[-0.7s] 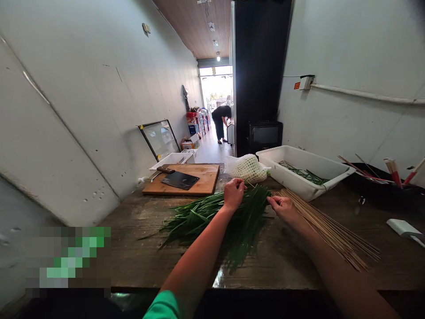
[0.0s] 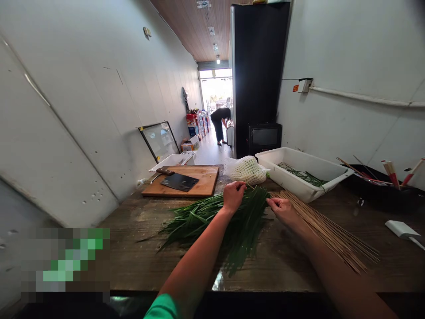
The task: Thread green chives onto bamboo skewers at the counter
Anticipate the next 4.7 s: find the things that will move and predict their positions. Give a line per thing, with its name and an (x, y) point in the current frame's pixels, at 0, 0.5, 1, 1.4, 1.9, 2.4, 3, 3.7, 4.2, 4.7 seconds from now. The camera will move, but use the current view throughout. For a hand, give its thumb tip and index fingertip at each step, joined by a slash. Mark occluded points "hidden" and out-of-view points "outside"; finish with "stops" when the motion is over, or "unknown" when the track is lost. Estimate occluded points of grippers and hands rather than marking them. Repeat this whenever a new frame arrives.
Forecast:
left hand: (245, 185)/(247, 184) (234, 187)/(234, 188) (233, 196)/(235, 197) (233, 195)/(235, 196) (235, 189)/(237, 189) (236, 188)/(237, 188) (241, 182)/(241, 183) stops

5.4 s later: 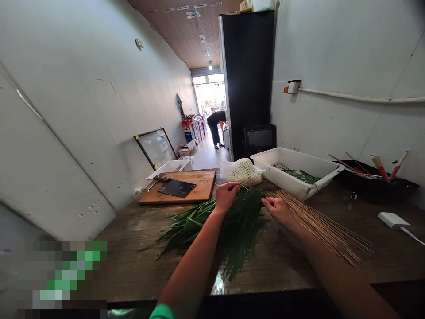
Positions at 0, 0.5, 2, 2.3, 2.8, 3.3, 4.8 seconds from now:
bamboo skewer threaded with green chives: (247, 215) (247, 214) (247, 215) (247, 216) (248, 215) (263, 189) (255, 220)
left hand: (238, 186)/(240, 184) (237, 186)/(238, 184) (238, 186)/(239, 184) (239, 187)/(240, 184) (246, 192)/(249, 190) (252, 203)/(253, 203) (237, 195)/(238, 196)
right hand: (261, 199)/(267, 210) (262, 199)/(267, 210) (262, 199)/(267, 210) (262, 199)/(266, 210) (262, 198)/(265, 209) (281, 184)/(282, 195) (265, 199)/(274, 209)

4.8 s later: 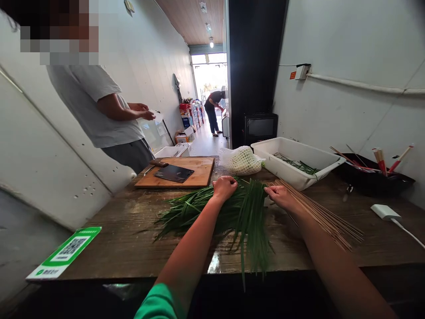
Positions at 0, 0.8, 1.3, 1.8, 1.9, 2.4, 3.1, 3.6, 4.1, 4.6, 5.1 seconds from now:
bamboo skewer threaded with green chives: (253, 207) (252, 207) (252, 205) (252, 205) (252, 206) (252, 206) (260, 184) (282, 171) (248, 205) stops
left hand: (236, 183)/(237, 184) (236, 179)/(238, 180) (237, 179)/(239, 181) (238, 179)/(239, 179) (238, 179)/(239, 179) (246, 183)/(248, 183) (234, 182)/(236, 182) (226, 177)/(229, 176) (235, 177)/(236, 178) stops
right hand: (264, 188)/(272, 198) (263, 187)/(271, 198) (263, 187)/(269, 198) (262, 188)/(269, 199) (261, 188)/(268, 198) (261, 187)/(266, 199) (281, 174)/(284, 187) (303, 170)/(298, 178) (258, 190)/(265, 198) (262, 191)/(260, 197) (262, 191)/(259, 196)

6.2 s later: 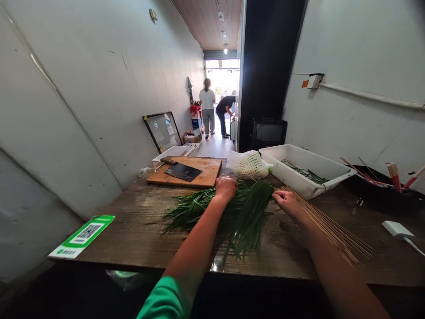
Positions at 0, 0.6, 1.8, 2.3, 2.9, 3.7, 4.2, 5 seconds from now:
left hand: (236, 188)/(237, 188) (234, 193)/(235, 193) (243, 180)/(245, 179) (241, 182)/(244, 181) (242, 180)/(243, 179) (238, 178)/(240, 180) (239, 180)/(240, 182) (240, 181)/(240, 183)

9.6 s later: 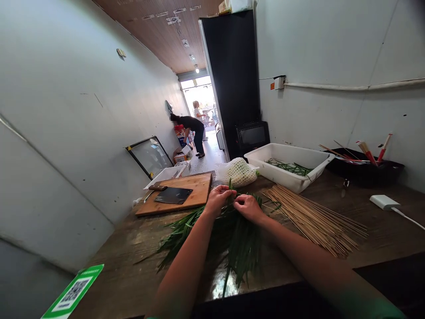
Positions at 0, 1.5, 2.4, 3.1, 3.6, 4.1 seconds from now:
bamboo skewer threaded with green chives: (246, 229) (245, 212) stops
left hand: (234, 190)/(229, 189) (234, 186)/(235, 184) stops
right hand: (235, 203)/(233, 207) (260, 198)/(259, 202) (259, 198)/(260, 204) (259, 198)/(258, 203) (259, 199)/(260, 205) (259, 198)/(263, 206)

